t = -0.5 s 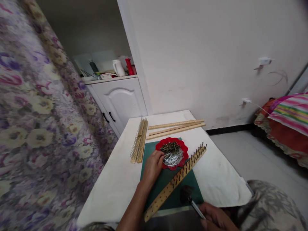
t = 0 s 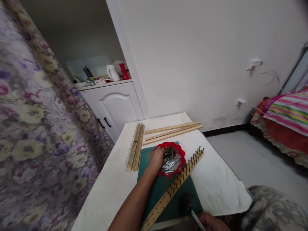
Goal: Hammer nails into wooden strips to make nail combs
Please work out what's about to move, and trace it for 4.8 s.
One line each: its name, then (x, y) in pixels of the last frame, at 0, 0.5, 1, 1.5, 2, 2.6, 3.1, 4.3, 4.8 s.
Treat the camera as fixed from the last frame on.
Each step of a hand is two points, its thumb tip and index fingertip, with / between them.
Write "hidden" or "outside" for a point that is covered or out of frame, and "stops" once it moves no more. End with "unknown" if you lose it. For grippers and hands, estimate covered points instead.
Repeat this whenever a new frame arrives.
claw hammer with black grip: hidden (196, 221) (197, 221) (198, 221) (182, 214) (173, 216) outside hidden hidden
left hand: (161, 154)/(164, 154) (159, 158)/(161, 157) (162, 193)/(163, 194) (163, 196)/(166, 199) (163, 198)/(165, 201) (160, 201)/(163, 205) (163, 210)/(163, 202) (161, 159)/(164, 159) (162, 158)/(163, 159)

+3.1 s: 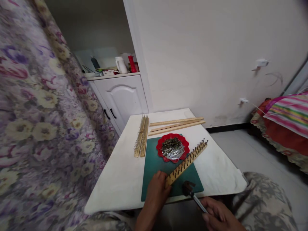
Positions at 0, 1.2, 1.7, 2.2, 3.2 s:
left hand: (168, 188)/(168, 182) (166, 147)/(169, 147) (167, 146)/(168, 147) (163, 163)/(163, 164) (172, 174)/(174, 176)

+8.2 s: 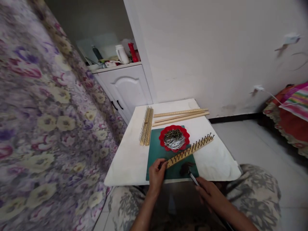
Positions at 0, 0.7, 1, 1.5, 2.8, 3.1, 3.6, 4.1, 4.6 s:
claw hammer with black grip: (194, 180) (192, 181) (181, 171) (174, 169) hidden hidden hidden (194, 179) (194, 181)
left hand: (166, 162)/(166, 163) (166, 162)/(167, 162) (166, 163)/(167, 163) (165, 163)/(167, 165) (172, 137)/(174, 136) (172, 135)/(174, 136) unknown
right hand: (195, 186)/(197, 191) (192, 187)/(192, 190) (182, 177)/(182, 181) (175, 174)/(173, 175) unknown

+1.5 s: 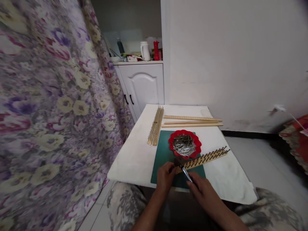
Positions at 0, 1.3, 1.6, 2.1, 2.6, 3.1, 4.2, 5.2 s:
claw hammer with black grip: (188, 176) hidden hidden hidden (208, 193) (208, 194) (201, 184) (198, 189)
left hand: (175, 168)/(177, 170) (184, 141)/(186, 140) (184, 139)/(185, 141) unknown

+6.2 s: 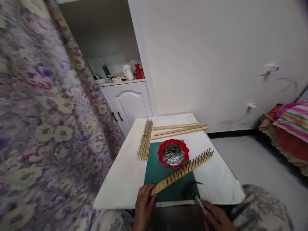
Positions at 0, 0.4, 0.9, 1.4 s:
claw hammer with black grip: (197, 203) (200, 204) (195, 200) (193, 194)
left hand: (156, 194)/(155, 186) (152, 191)/(152, 184) (148, 186)/(149, 181) (146, 187)/(148, 181)

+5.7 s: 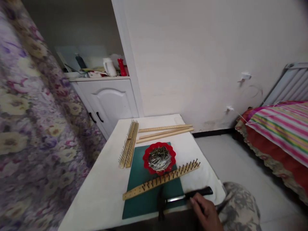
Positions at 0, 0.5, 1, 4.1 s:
wooden strip studded with dark nails: (162, 180) (162, 180) (162, 180) (166, 186)
right hand: (194, 198)/(199, 209) (191, 196)/(188, 191) (185, 197)/(182, 194) unknown

